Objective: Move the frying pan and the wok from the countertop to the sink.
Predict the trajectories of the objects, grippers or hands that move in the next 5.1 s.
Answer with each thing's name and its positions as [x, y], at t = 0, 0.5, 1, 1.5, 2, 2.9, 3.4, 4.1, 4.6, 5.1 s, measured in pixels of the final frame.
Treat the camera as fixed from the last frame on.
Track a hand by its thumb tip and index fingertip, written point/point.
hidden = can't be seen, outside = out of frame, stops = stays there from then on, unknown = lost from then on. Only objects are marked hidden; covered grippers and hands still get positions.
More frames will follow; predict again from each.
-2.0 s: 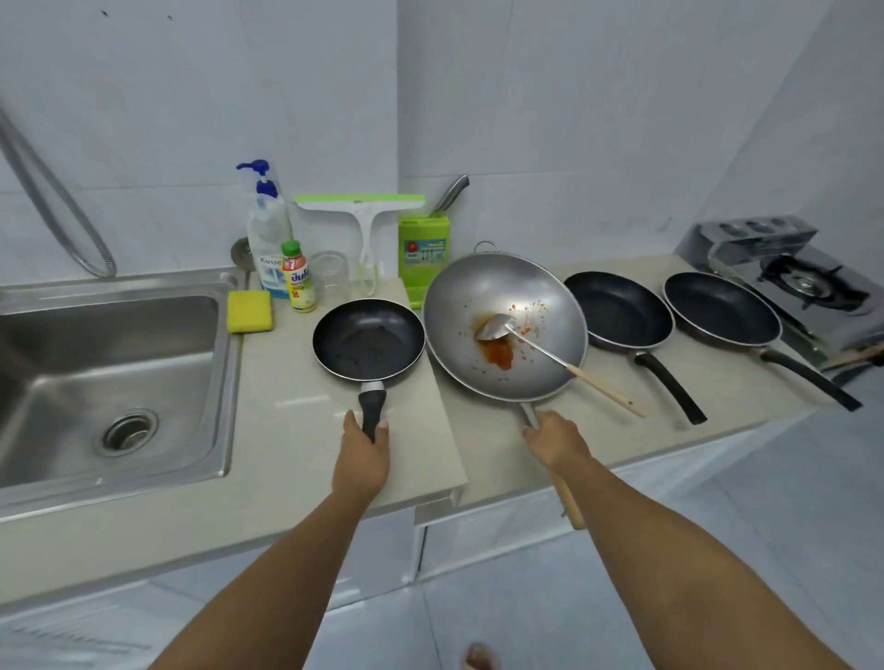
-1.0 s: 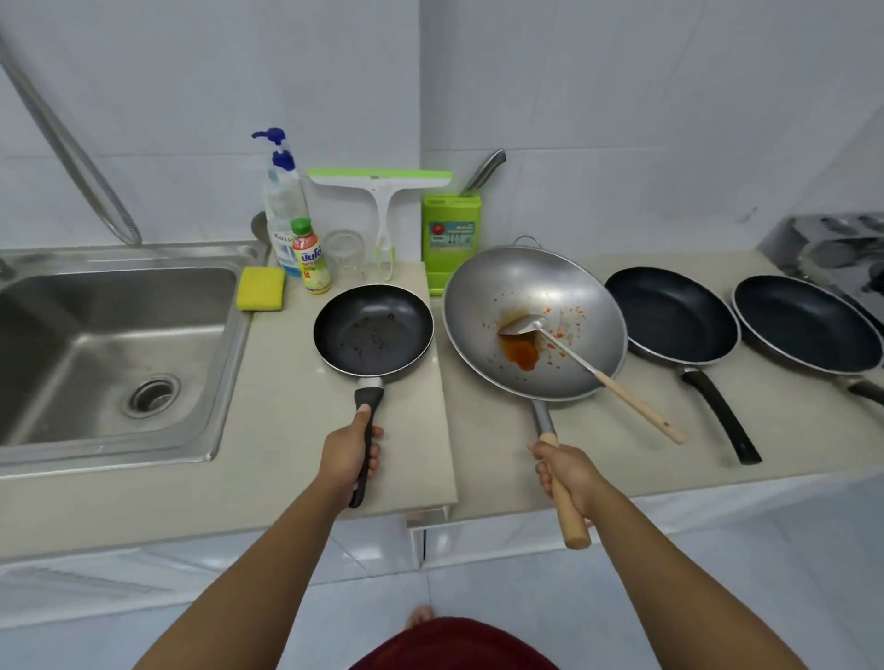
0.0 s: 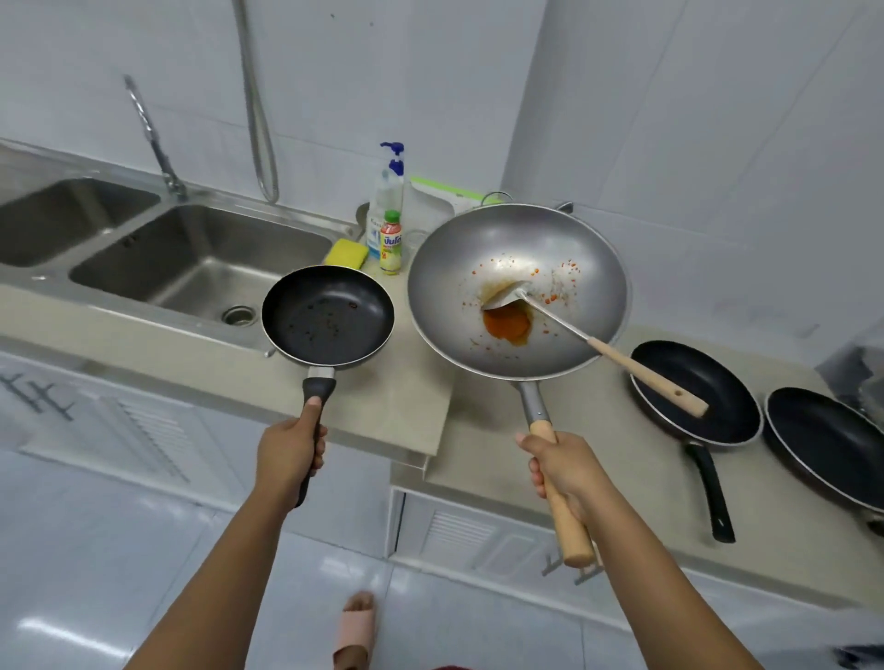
small black frying pan: [327, 319] [38, 405] outside outside outside outside outside outside outside outside
steel wok with spatula: [518, 294] [293, 295] outside outside outside outside outside outside outside outside
left hand: [313, 397]/[326, 437] [67, 504]/[108, 546] outside outside outside outside outside outside outside outside
right hand: [518, 436]/[526, 450] [346, 439]/[359, 454] [19, 451]/[37, 457] outside outside outside outside outside outside outside

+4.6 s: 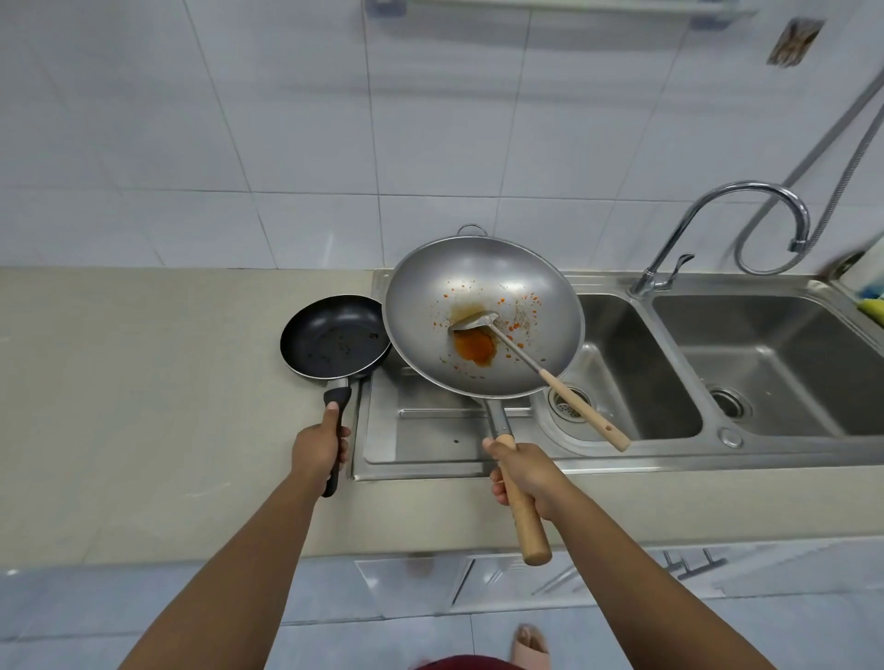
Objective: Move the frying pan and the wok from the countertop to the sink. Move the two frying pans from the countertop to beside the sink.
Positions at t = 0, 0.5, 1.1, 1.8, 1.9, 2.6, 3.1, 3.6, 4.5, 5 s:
left hand: [334, 403]/[348, 439] [344, 431]/[334, 431] [540, 382]/[517, 345] outside outside outside outside outside outside outside
right hand: [488, 440]/[489, 461] [491, 461]/[493, 456] [627, 431]/[638, 415] outside outside outside outside outside outside outside

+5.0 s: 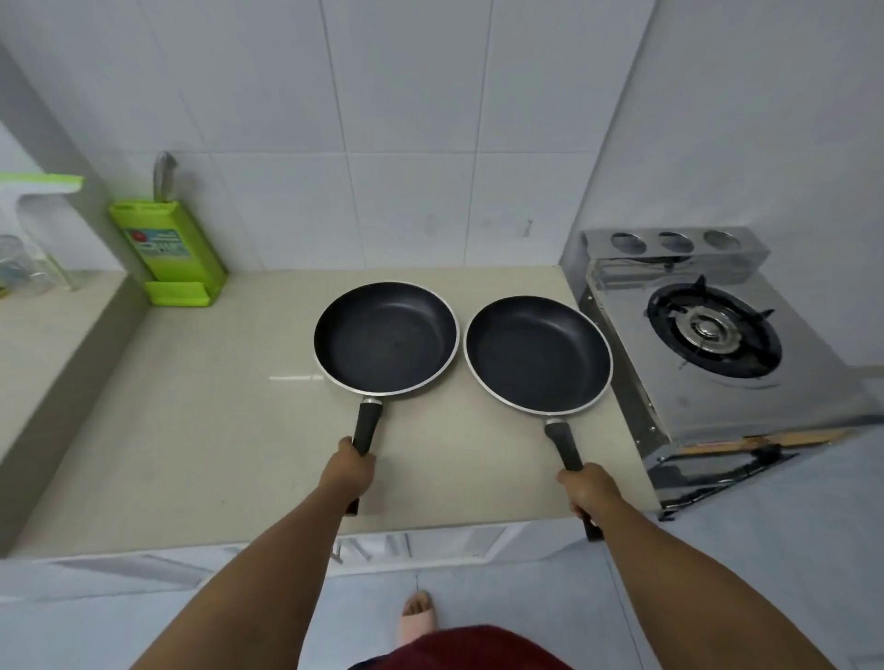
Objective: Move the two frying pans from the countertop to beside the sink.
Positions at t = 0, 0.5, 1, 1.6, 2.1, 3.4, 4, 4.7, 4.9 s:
large black frying pan: [387, 340] [384, 336] [312, 414] outside outside hidden hidden hidden hidden
large black frying pan: [539, 356] [533, 355] [486, 359] [192, 464] outside outside outside outside outside
left hand: [366, 458]/[354, 450] [364, 444]/[362, 458] [329, 569]/[332, 582] outside outside unknown
right hand: [564, 478]/[566, 492] [527, 456]/[534, 483] [519, 482]/[535, 509] [286, 604]/[324, 623] outside outside outside outside outside

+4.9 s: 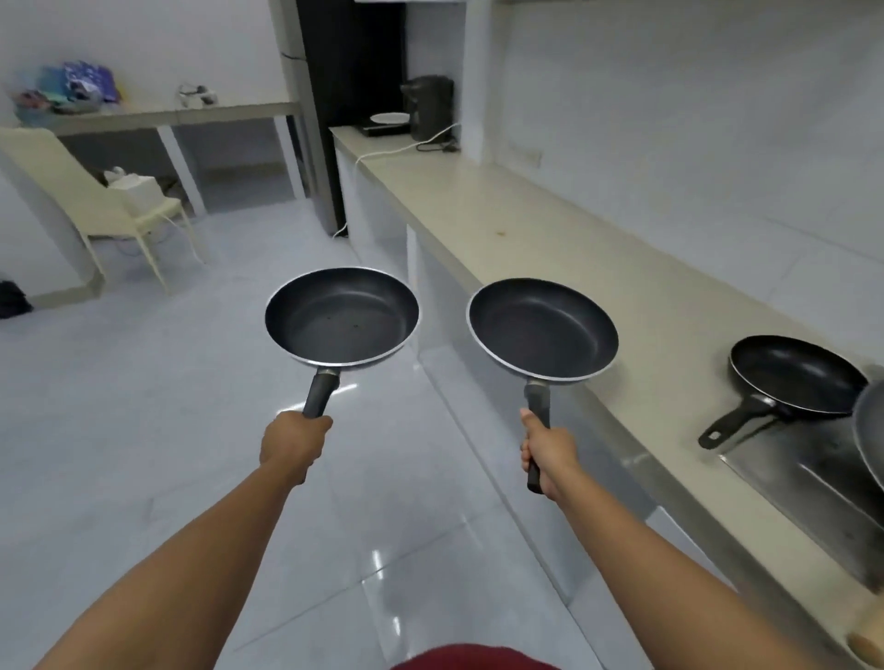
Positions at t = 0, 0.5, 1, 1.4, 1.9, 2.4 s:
large black frying pan: [343, 319] [479, 234] [556, 225] [579, 228] stops
large black frying pan: [543, 330] [620, 273] [662, 275] stops
left hand: [321, 427]/[319, 437] [442, 305]/[438, 313] [510, 277]/[504, 283] [527, 272]/[519, 278] [523, 274]/[517, 280] [522, 272]/[518, 271]
right hand: [521, 412]/[526, 440] [587, 339]/[581, 360] [620, 332]/[611, 345] [613, 326]/[601, 337] [605, 323]/[592, 332] [608, 319]/[595, 330]

